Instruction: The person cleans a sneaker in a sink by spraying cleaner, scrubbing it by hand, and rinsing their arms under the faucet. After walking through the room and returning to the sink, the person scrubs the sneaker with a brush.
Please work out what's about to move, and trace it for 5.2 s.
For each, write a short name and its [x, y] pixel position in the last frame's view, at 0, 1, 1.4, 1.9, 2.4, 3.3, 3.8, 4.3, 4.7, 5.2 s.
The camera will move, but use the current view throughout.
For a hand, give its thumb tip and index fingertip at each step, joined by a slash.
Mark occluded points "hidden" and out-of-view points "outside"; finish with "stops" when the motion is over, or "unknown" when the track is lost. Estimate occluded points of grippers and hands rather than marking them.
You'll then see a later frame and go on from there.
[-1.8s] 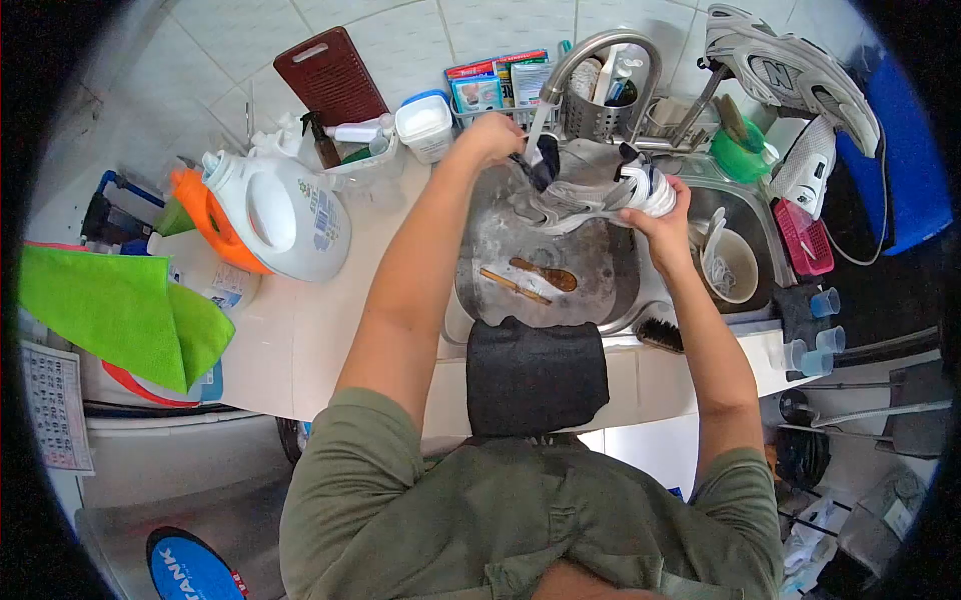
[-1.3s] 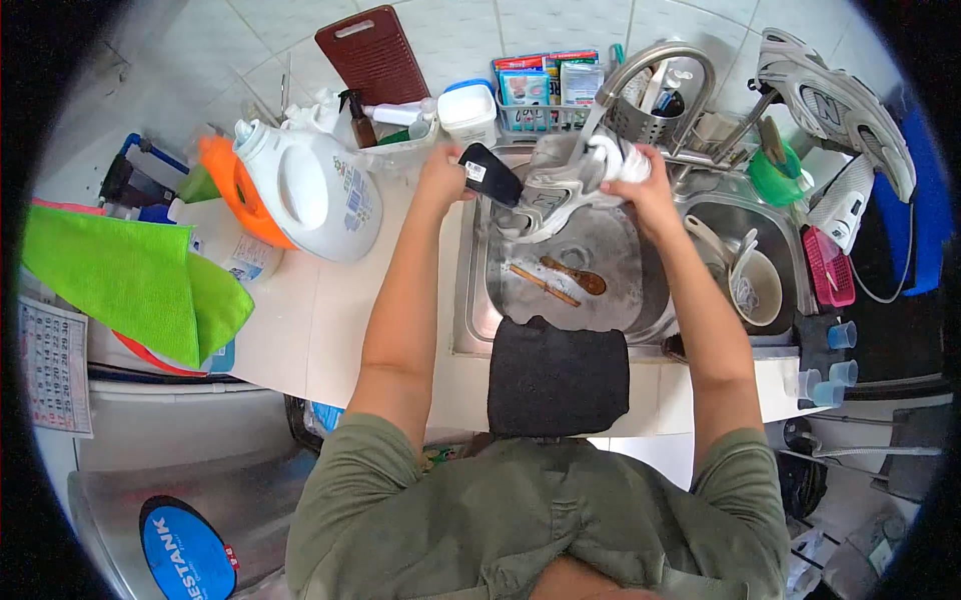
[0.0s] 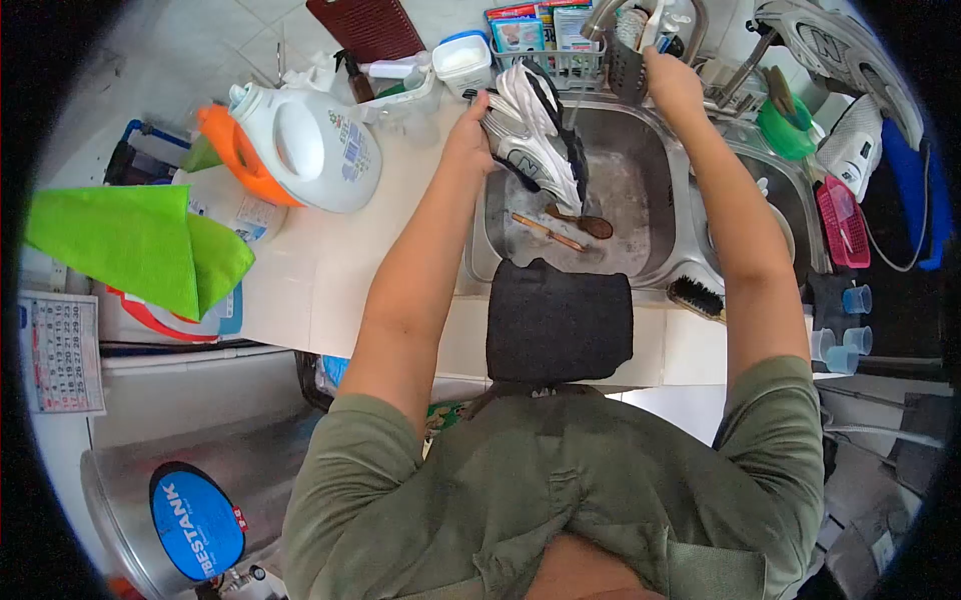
white and grey sneaker: [533, 138] [520, 148] [541, 158] [549, 174] [538, 190] [573, 205] [587, 201] [600, 205] [579, 194] [575, 166]
clear plastic spray bottle: [417, 117] [363, 109] [552, 140] [580, 158] [581, 185] [615, 221] [630, 208] [647, 192] [667, 187] [625, 188]
left hand: [488, 86]/[512, 92] [487, 125]/[513, 164] [510, 114]/[543, 140] [524, 160]/[533, 146] [510, 235]/[505, 211] [582, 254]/[580, 227] [558, 234]/[593, 219] [601, 249]/[617, 230] [599, 225]/[601, 207] [551, 117]/[580, 122]
right hand: [654, 63]/[653, 59] [352, 92]/[372, 79] [580, 60]/[589, 48] [557, 120]/[584, 102] [538, 127]/[555, 119] [577, 162]/[584, 175] [606, 139]/[607, 152] [625, 131]/[627, 133] [647, 125]/[644, 125] [598, 138]/[605, 143]

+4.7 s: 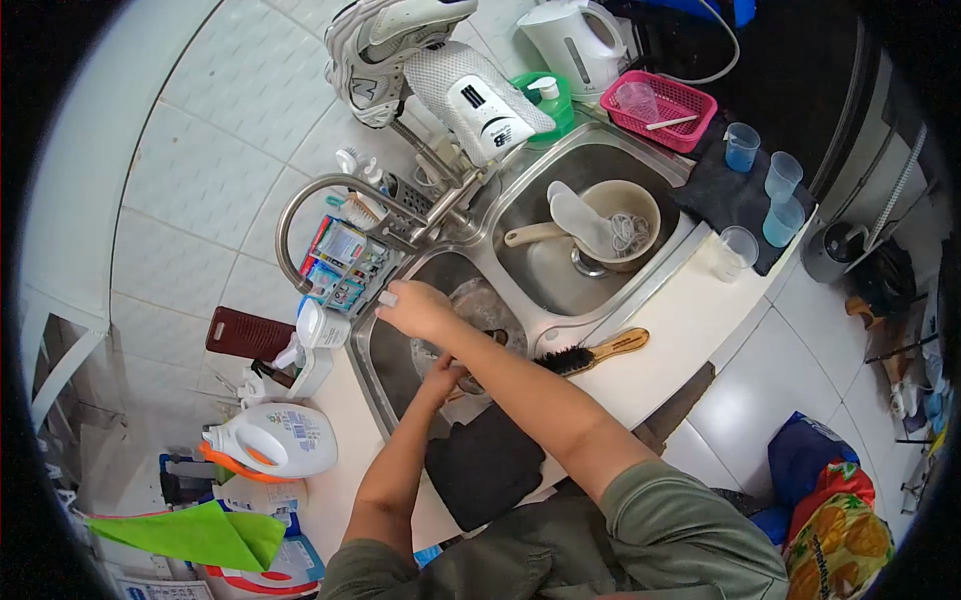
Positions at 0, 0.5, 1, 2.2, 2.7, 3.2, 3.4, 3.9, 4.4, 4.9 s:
white and grey sneaker: [440, 357] [406, 351] [409, 354] [401, 366] [412, 369] [415, 366] [417, 364] [437, 379] [437, 393] [449, 379]
clear plastic spray bottle: [426, 333] [424, 351] [420, 338] [420, 366] [415, 349] [425, 356] [438, 355] [437, 354] [437, 350] [424, 354]
left hand: [471, 365]/[469, 347] [362, 337]/[384, 319] [358, 330]/[370, 311] [349, 341]/[368, 323] [364, 338]/[383, 324] [362, 338]/[384, 324] [364, 336]/[384, 324] [388, 340]/[403, 335] [427, 395]/[420, 361] [448, 348]/[449, 345]
right hand: [379, 307]/[392, 297] [377, 337]/[399, 324] [371, 327]/[408, 333] [383, 362]/[419, 359] [374, 345]/[398, 345] [374, 355]/[407, 344] [388, 367]/[418, 345] [392, 372]/[420, 351] [402, 359]/[422, 343] [389, 359]/[409, 346]

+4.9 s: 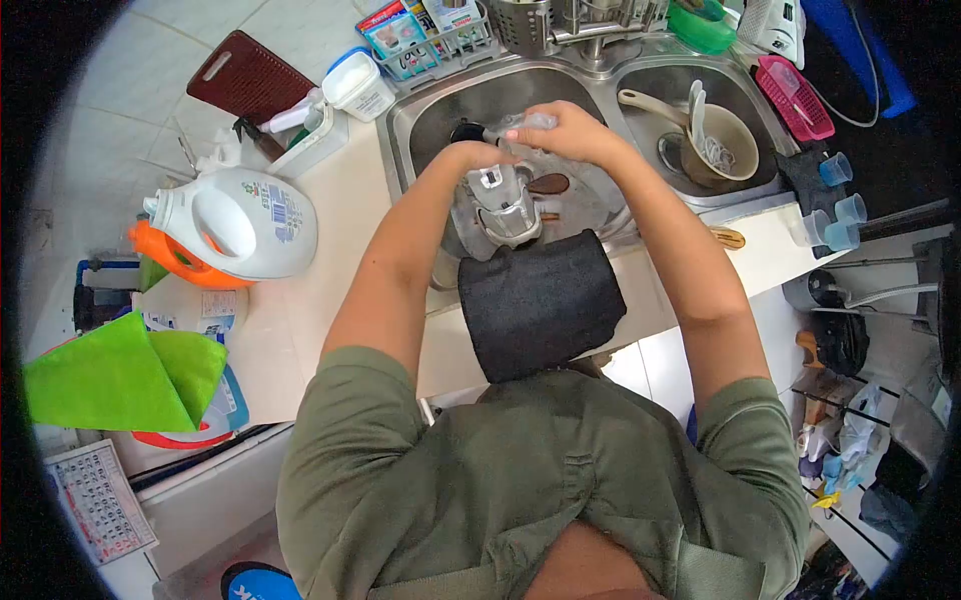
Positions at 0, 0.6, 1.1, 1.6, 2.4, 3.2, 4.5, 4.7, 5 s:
white and grey sneaker: [499, 198] [499, 139] [490, 106] [482, 118] [490, 110] [464, 121] [456, 132] [465, 121] [479, 110]
clear plastic spray bottle: [553, 147] [597, 140] [578, 108] [566, 116] [587, 163] [593, 154] [591, 148] [594, 159] [583, 167]
left hand: [521, 163]/[510, 162] [473, 111]/[506, 124] [409, 118]/[457, 97] [490, 80]/[506, 62] [515, 58]/[537, 51] [510, 59]/[516, 55] [516, 81]/[499, 55] [499, 91]/[484, 70] [516, 69]/[508, 54]
right hand: [509, 133]/[527, 132] [549, 96]/[574, 94] [535, 47]/[564, 34] [518, 64]/[538, 46] [559, 44]/[551, 84] [557, 48]/[558, 88] [573, 33]/[563, 77] [567, 39]/[558, 79] [548, 48]/[541, 90]

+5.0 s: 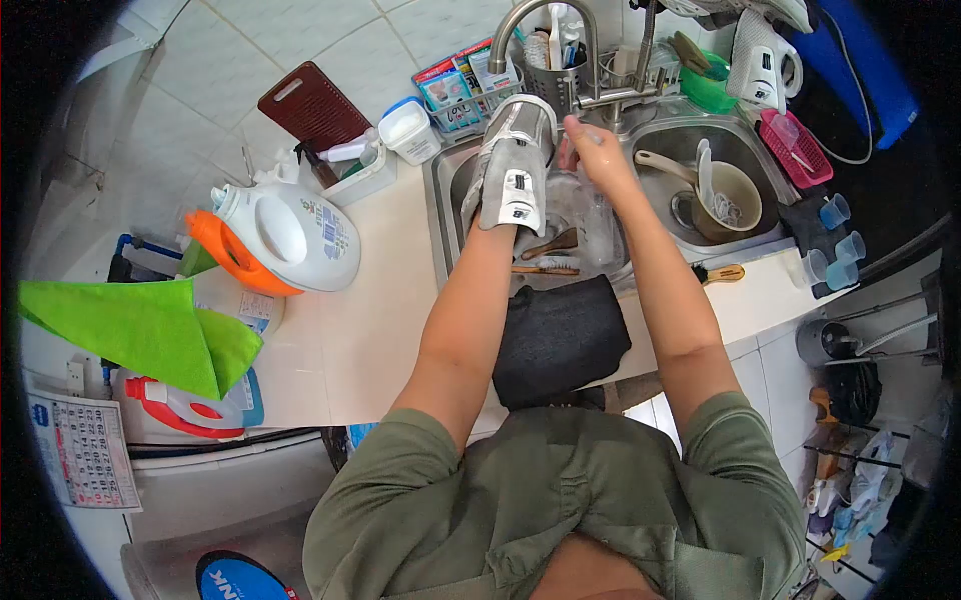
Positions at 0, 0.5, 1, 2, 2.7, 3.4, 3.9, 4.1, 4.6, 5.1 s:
white and grey sneaker: [512, 162] [496, 162] [483, 151] [483, 155] [457, 146] [438, 132] [442, 133] [442, 132] [440, 138] [481, 200]
clear plastic spray bottle: [593, 213] [575, 232] [568, 245] [564, 202] [569, 233] [548, 242] [568, 230] [570, 229] [575, 210] [594, 216]
left hand: [543, 129]/[538, 116] [515, 130]/[507, 112] [506, 117]/[496, 99] [503, 118]/[493, 98] [485, 111]/[468, 87] [451, 103]/[425, 82] [454, 102]/[429, 84] [455, 99]/[429, 80] [460, 108]/[436, 82] [503, 181]/[496, 160]
right hand: [567, 113]/[562, 148] [549, 138]/[539, 169] [522, 163]/[525, 192] [535, 104]/[533, 138] [528, 142]/[532, 174] [506, 159]/[509, 186] [528, 140]/[531, 166] [540, 138]/[545, 171] [522, 124]/[533, 152] [542, 142]/[551, 170]

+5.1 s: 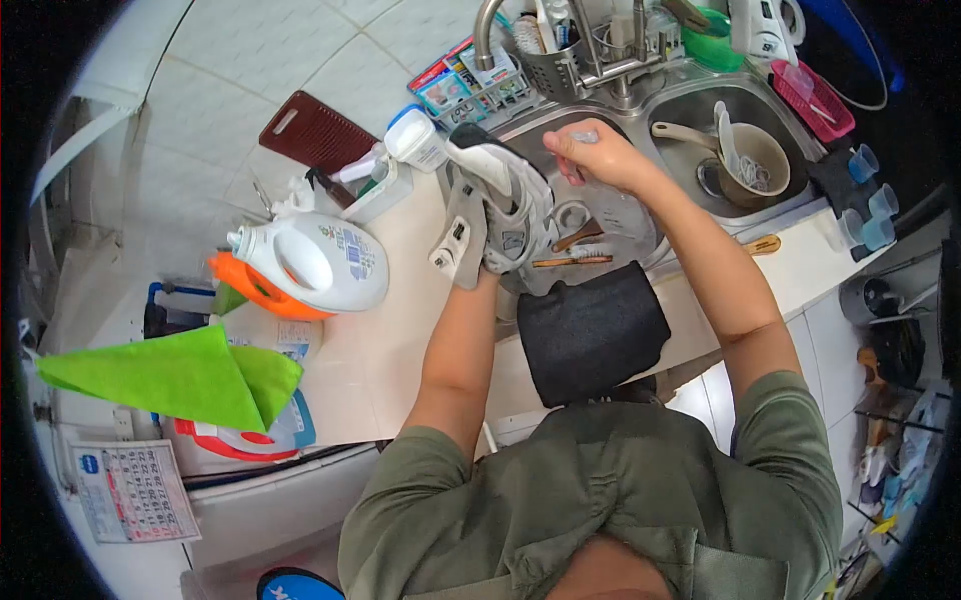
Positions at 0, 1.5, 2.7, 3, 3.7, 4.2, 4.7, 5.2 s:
white and grey sneaker: [495, 202] hidden hidden hidden hidden [460, 180] stops
clear plastic spray bottle: [613, 207] [588, 195] [580, 192] [613, 185] [581, 205] [573, 236] [585, 233] [587, 210]
right hand: [544, 135]/[560, 163] [518, 110]/[520, 159] [522, 114]/[530, 151] [586, 77]/[570, 120] [538, 109]/[541, 145] [511, 135]/[519, 171] [519, 124]/[527, 162] [534, 86]/[540, 135]

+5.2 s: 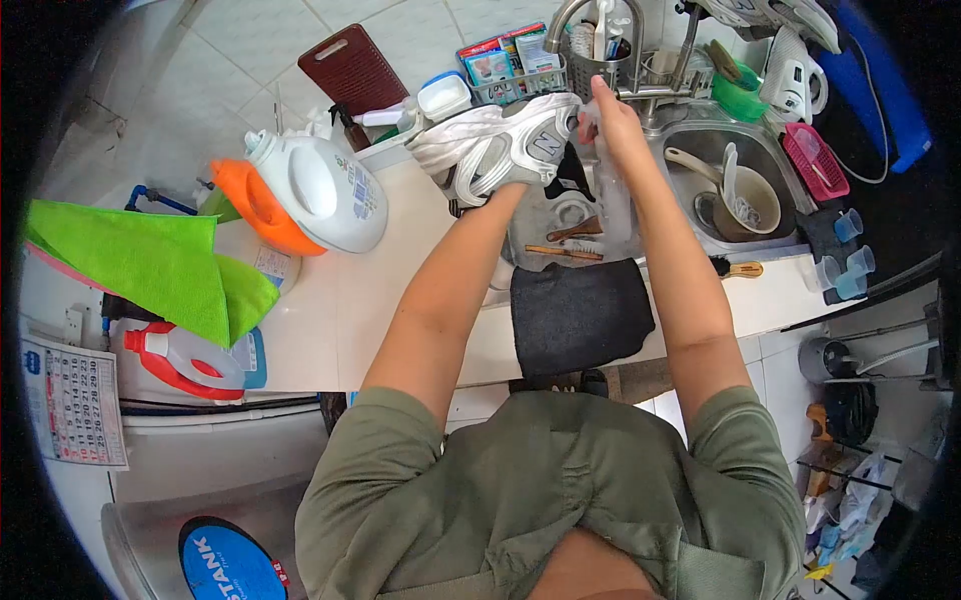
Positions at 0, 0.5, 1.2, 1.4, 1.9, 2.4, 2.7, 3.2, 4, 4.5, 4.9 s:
white and grey sneaker: [499, 147] [504, 149] [503, 133] [508, 135] [507, 126] [529, 130] [533, 136] [483, 125] [478, 124] [500, 156] [480, 222]
clear plastic spray bottle: [611, 192] [611, 181] [602, 215] [605, 215] [593, 232] [614, 203] [612, 197] [594, 227] [592, 229] [611, 205] [560, 231]
left hand: [554, 119]/[551, 110] [548, 122]/[543, 114] [568, 116]/[564, 109] [573, 117]/[570, 110] [574, 120]/[571, 113] [574, 102]/[575, 97] [562, 97]/[569, 98] [539, 132]/[534, 128] [537, 133]/[529, 126] [531, 167]/[525, 142] [504, 223]/[502, 199]
right hand: [596, 77]/[587, 119] [586, 69]/[578, 115] [557, 106]/[554, 142] [564, 105]/[562, 141] [541, 136]/[545, 172] [574, 83]/[571, 124] [566, 78]/[562, 116] [584, 113]/[568, 153] [570, 123]/[561, 159] [574, 97]/[565, 114] [499, 166]/[504, 184]

